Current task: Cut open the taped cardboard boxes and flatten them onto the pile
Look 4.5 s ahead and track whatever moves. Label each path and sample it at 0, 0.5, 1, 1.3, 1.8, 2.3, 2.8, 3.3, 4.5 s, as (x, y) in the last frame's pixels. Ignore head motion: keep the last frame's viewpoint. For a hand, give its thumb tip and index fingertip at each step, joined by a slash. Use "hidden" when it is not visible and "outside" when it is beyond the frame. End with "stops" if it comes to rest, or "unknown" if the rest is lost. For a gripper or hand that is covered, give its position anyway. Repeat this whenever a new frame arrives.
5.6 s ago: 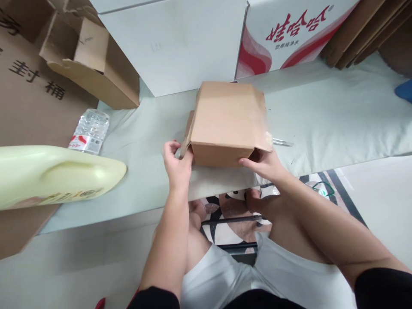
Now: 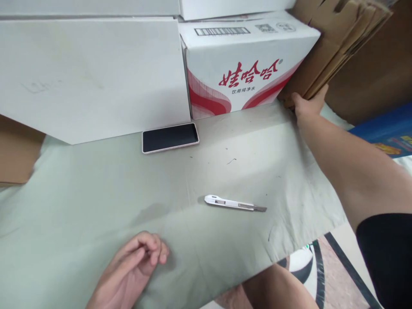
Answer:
brown cardboard box: (18, 150) (18, 150) (18, 150) (18, 150) outside (70, 189) (167, 214) (165, 202) (188, 172)
left hand: (145, 244)/(147, 256) (147, 242)/(147, 259) (148, 257)/(155, 253) outside/(65, 294) outside unknown
right hand: (294, 96)/(314, 78) (290, 102)/(309, 87) (286, 136)/(280, 125) (228, 187)/(219, 193) outside unknown

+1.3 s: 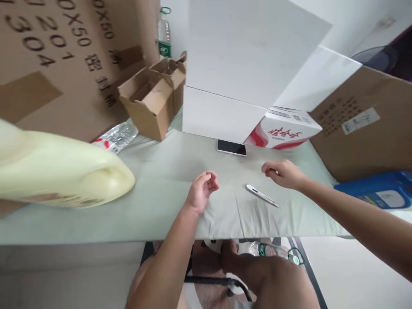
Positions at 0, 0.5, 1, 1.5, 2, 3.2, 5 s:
brown cardboard box: (148, 103) (154, 109) (191, 149) (227, 180) (223, 177) (235, 167) (224, 175)
white utility knife: (261, 195) (261, 195) (261, 195) (261, 195) (261, 195) (261, 195) (301, 218)
left hand: (212, 175)/(213, 179) (177, 167)/(182, 170) (149, 173)/(149, 168) (190, 157)/(201, 156) (211, 159)/(198, 148) (212, 163)/(219, 175) (227, 181)/(228, 174)
right hand: (269, 173)/(263, 175) (146, 128)/(139, 124) (224, 167)/(216, 177) (268, 207)/(260, 205) (263, 196)/(263, 182) (254, 202)/(259, 178) (277, 207)/(279, 207)

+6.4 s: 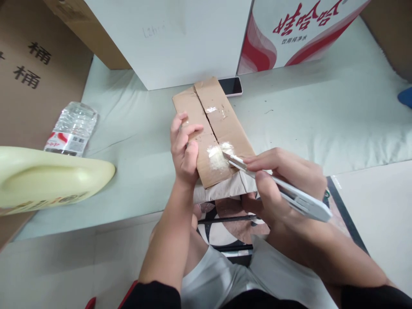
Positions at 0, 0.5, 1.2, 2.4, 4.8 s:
brown cardboard box: (212, 131) (215, 133) (215, 133) (218, 127) (209, 150)
white utility knife: (280, 186) (292, 190) (291, 181) (299, 175) (284, 136)
left hand: (194, 144)/(202, 130) (194, 143)/(203, 130) (190, 141)/(205, 131) (230, 182)/(218, 129) (160, 135)/(156, 133)
right hand: (258, 173)/(251, 181) (269, 175)/(261, 185) (268, 169)/(257, 177) (253, 161)/(245, 164) (262, 132)/(254, 125)

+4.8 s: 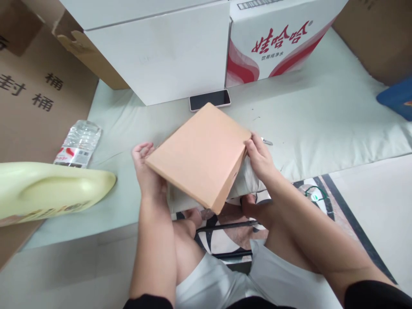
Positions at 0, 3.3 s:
brown cardboard box: (200, 157) (228, 179)
left hand: (155, 146)/(152, 145) (184, 155)/(186, 155)
right hand: (245, 139)/(240, 132) (259, 135)/(257, 145)

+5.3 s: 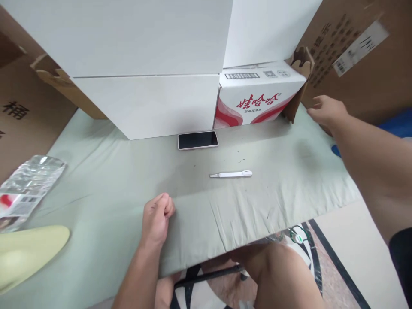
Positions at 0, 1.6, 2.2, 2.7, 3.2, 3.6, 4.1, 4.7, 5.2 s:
brown cardboard box: (68, 88) (44, 115) (22, 155) (166, 254) (153, 230) (176, 206) (186, 217) (182, 182) (175, 215)
left hand: (170, 193)/(159, 217) (68, 231)/(54, 261) (33, 238)/(46, 258) (46, 240)/(61, 199) (85, 226)/(101, 206) (115, 221)/(128, 205) (151, 194)/(152, 181) (142, 191)/(167, 189) (137, 198)/(136, 179)
right hand: (307, 110)/(312, 103) (73, 117)/(67, 113) (49, 149)/(37, 148) outside (235, 224)/(219, 226) (224, 200)/(245, 177) (240, 224)/(224, 221) (229, 243)/(215, 201) (208, 245)/(195, 225)

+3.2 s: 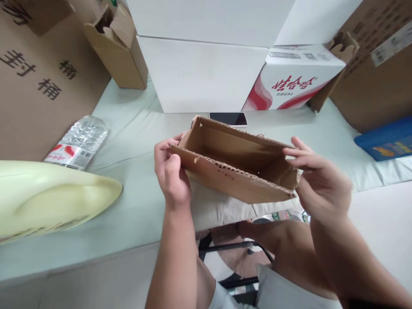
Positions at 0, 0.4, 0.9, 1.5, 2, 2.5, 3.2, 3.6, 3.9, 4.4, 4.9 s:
brown cardboard box: (235, 163) (247, 151) (255, 162) (247, 134) (251, 158) (226, 166) (233, 166) stops
white utility knife: (261, 154) (261, 154) (261, 154) (261, 154) (261, 154) (255, 157) (329, 204) (298, 226) (293, 224) (313, 241) hidden
left hand: (177, 155)/(177, 148) (199, 156)/(197, 151) (211, 147)/(209, 138) (197, 147)/(207, 155) (195, 151)/(188, 138) (204, 159)/(211, 150) (212, 160)/(218, 152) (213, 159)/(218, 151) (214, 159)/(219, 153) (212, 160)/(219, 153) (209, 161)/(217, 151)
right hand: (292, 173)/(290, 166) (270, 161)/(300, 137) (289, 179)/(273, 176) (286, 188)/(273, 155) (261, 192)/(245, 179) (266, 157)/(261, 155) (336, 215)/(317, 209) (280, 217)/(275, 211) (280, 214)/(274, 217) (292, 222)/(286, 223) unknown

